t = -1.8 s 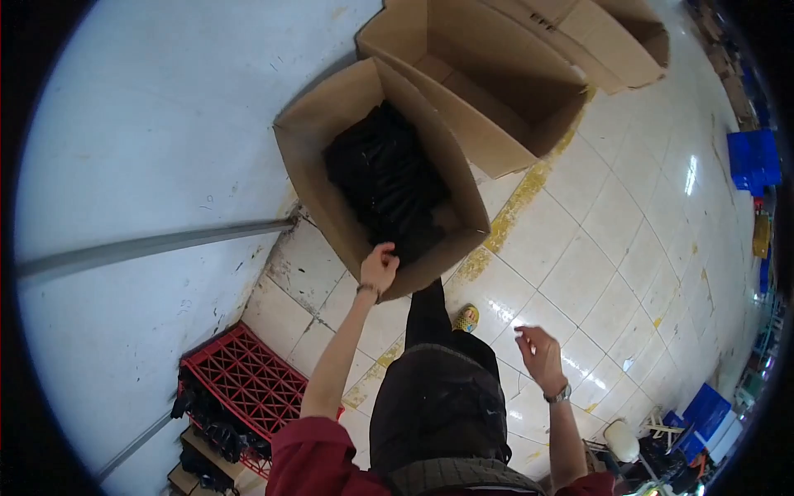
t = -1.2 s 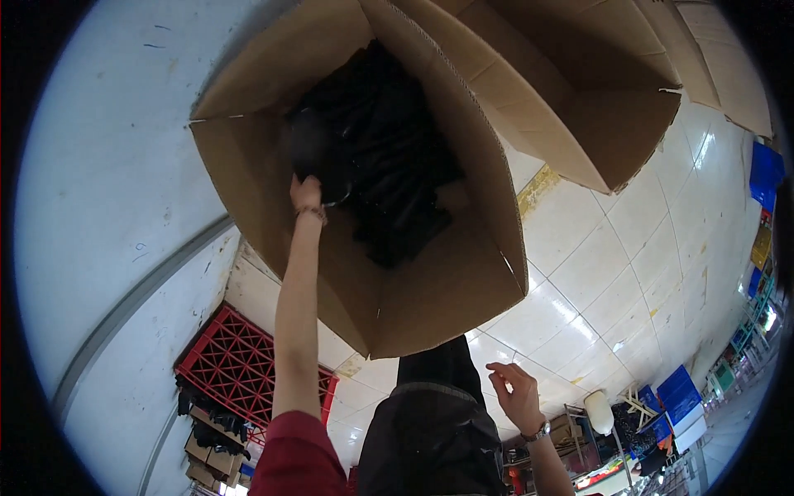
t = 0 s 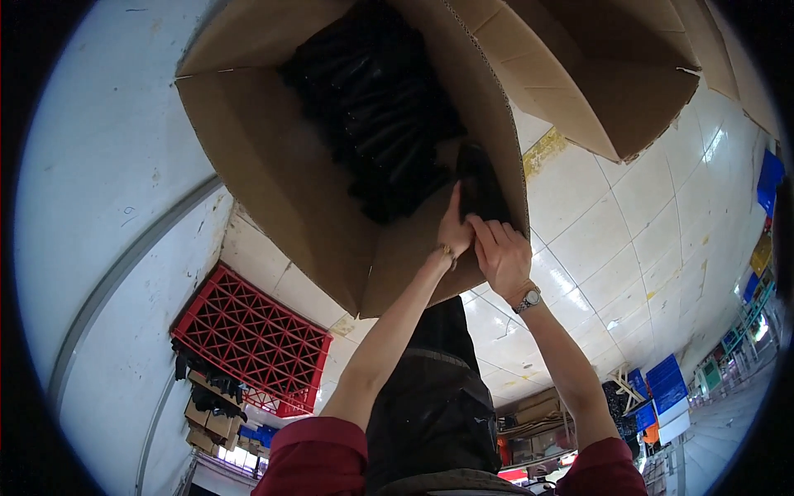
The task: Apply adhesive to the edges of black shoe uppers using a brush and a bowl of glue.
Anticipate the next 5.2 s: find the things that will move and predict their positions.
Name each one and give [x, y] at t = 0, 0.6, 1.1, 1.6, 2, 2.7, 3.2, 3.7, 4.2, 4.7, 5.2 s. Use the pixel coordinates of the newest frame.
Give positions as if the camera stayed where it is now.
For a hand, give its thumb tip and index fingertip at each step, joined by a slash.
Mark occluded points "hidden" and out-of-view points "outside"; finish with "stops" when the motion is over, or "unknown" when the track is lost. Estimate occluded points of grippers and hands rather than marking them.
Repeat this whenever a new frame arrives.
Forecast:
single black shoe upper: [479, 186] hidden hidden hidden hidden hidden [436, 175] [397, 211] [439, 208] [419, 138] [423, 140]
stack of black shoe uppers: [378, 109] [378, 109] [378, 109] [394, 117] [402, 142] [239, 208] [231, 211] [230, 220] [230, 207] [234, 199] [243, 207]
left hand: [471, 213]/[455, 179] [411, 154]/[405, 131] [415, 144]/[402, 112] [413, 133]/[399, 111] [391, 135]/[371, 113] [227, 233]/[235, 205] [223, 237]/[237, 212] [240, 222]/[253, 193] [243, 216]/[250, 183] [250, 229]/[251, 192] [246, 242]/[245, 210]
right hand: [482, 237]/[477, 219] [482, 244]/[478, 230] [481, 251]/[476, 236] [481, 244]/[476, 232] [484, 239]/[481, 231] [380, 210]/[390, 209] [391, 218]/[410, 204] [433, 244]/[430, 224] [466, 239]/[461, 214] [427, 108]/[424, 86] [429, 90]/[422, 70]

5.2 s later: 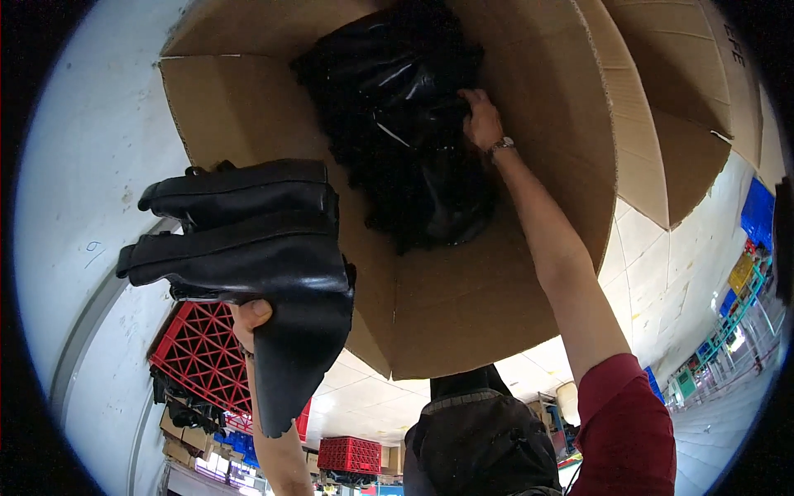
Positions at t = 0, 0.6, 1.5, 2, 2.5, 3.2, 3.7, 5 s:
single black shoe upper: [457, 167] [463, 170] [463, 141] [580, 374] [415, 462] [361, 431] [370, 432] [384, 456]
stack of black shoe uppers: [263, 267] [264, 257] [257, 264] [427, 347] [518, 415] [502, 423] [491, 449] outside
left hand: [262, 304]/[253, 254] [258, 300]/[256, 258] [250, 308]/[263, 258] [400, 207]/[419, 192] [542, 421]/[549, 396] [503, 429]/[524, 414] [487, 452]/[504, 445] outside
right hand: [470, 112]/[464, 88] [454, 195]/[441, 182] [452, 161]/[452, 156] [555, 407]/[561, 398] [406, 462]/[402, 464] [357, 429]/[353, 427] [367, 434]/[363, 431] [381, 459]/[377, 457]

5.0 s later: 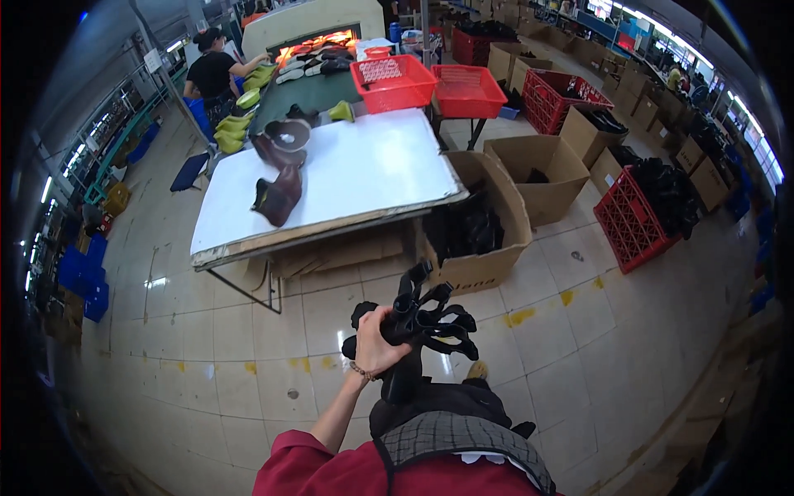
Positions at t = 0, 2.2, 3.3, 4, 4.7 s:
stack of black shoe uppers: [416, 329] [320, 127] [382, 82] [454, 63] [442, 67]
left hand: [407, 343]/[394, 312] [350, 193]/[336, 181] [349, 168]/[348, 157] [367, 185]/[359, 176] [366, 180]/[361, 173]
right hand: [522, 448]/[530, 442] [353, 167]/[329, 138] [413, 115]/[417, 118] [463, 75]/[482, 68] [426, 133]/[429, 133]

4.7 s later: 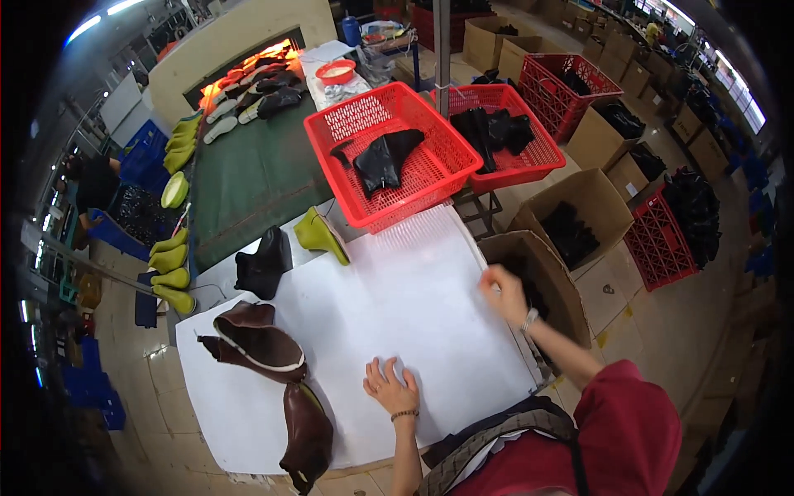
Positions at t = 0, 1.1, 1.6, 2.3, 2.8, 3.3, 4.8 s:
left hand: [404, 370]/[393, 360] outside outside outside unknown
right hand: [482, 284]/[485, 280] outside outside unknown

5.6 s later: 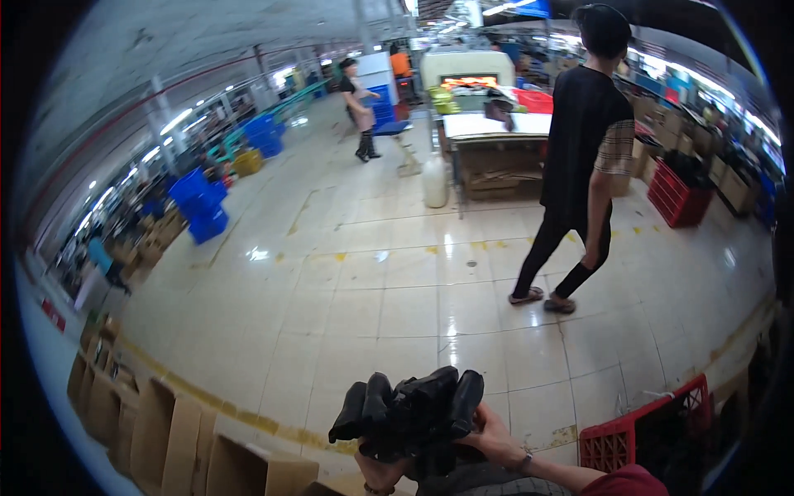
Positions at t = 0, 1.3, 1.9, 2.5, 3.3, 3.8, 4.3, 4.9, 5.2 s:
bunch of black shoe uppers: [412, 415] [652, 182] [674, 160] [670, 136] [636, 119] [624, 117] [624, 125] [620, 119] [609, 109]
left hand: [416, 448]/[382, 427] [639, 172]/[637, 161] [661, 147]/[663, 142] [661, 126]/[660, 122] [646, 123]/[631, 120] [625, 121]/[622, 123] [626, 123]/[623, 126] [622, 119]/[622, 120] [611, 109]/[607, 109]
right hand: [453, 431]/[455, 410] [653, 204]/[661, 199] [673, 173]/[677, 181] [673, 145]/[675, 152] [642, 121]/[639, 124] [631, 117]/[625, 109] [633, 115]/[633, 116] [629, 115]/[627, 116] [617, 112]/[614, 113]

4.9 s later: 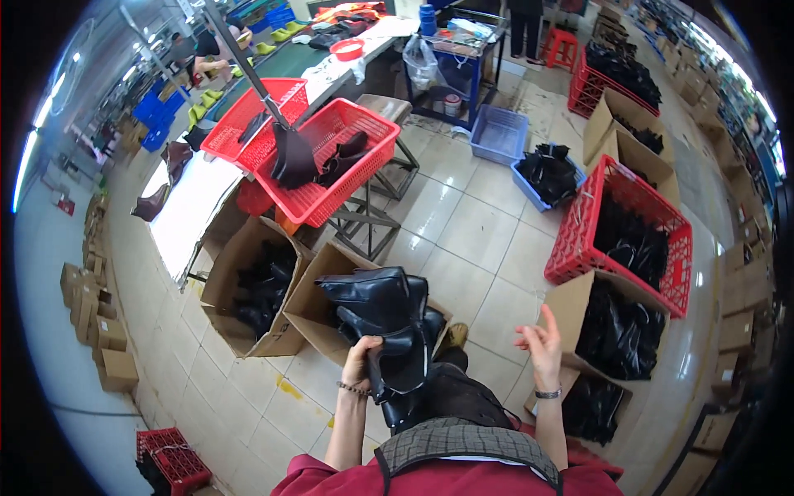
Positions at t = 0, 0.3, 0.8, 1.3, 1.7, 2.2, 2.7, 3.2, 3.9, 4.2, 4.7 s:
stack of black shoe uppers: [295, 159] [295, 159] [295, 159] [295, 159] [280, 158] [150, 219] [165, 216] hidden hidden hidden hidden
bunch of black shoe uppers: [387, 329] [334, 271] [299, 144] [314, 182] [320, 203] [182, 260] [184, 237] hidden hidden hidden hidden
red plastic basket: [329, 159] [329, 159] [329, 159] [322, 160] [328, 180] [187, 191] [194, 192] [203, 172] hidden hidden hidden
left hand: [376, 339]/[378, 339] [337, 279]/[323, 269] [314, 159]/[288, 134] [285, 224]/[260, 233] [310, 273]/[305, 271] [190, 346]/[190, 349] [183, 282]/[186, 284] [369, 254]/[369, 259] [519, 150]/[517, 154] [529, 163]/[524, 168] [524, 136]/[522, 143]
right hand: [531, 325]/[546, 306] [515, 261]/[523, 244] [496, 181]/[492, 179] [379, 138]/[376, 128] [395, 145]/[393, 148] [231, 182]/[224, 187] [321, 195]/[309, 193] [502, 205]/[501, 206] [563, 218]/[557, 226] [570, 209]/[566, 221] [577, 194]/[575, 200]

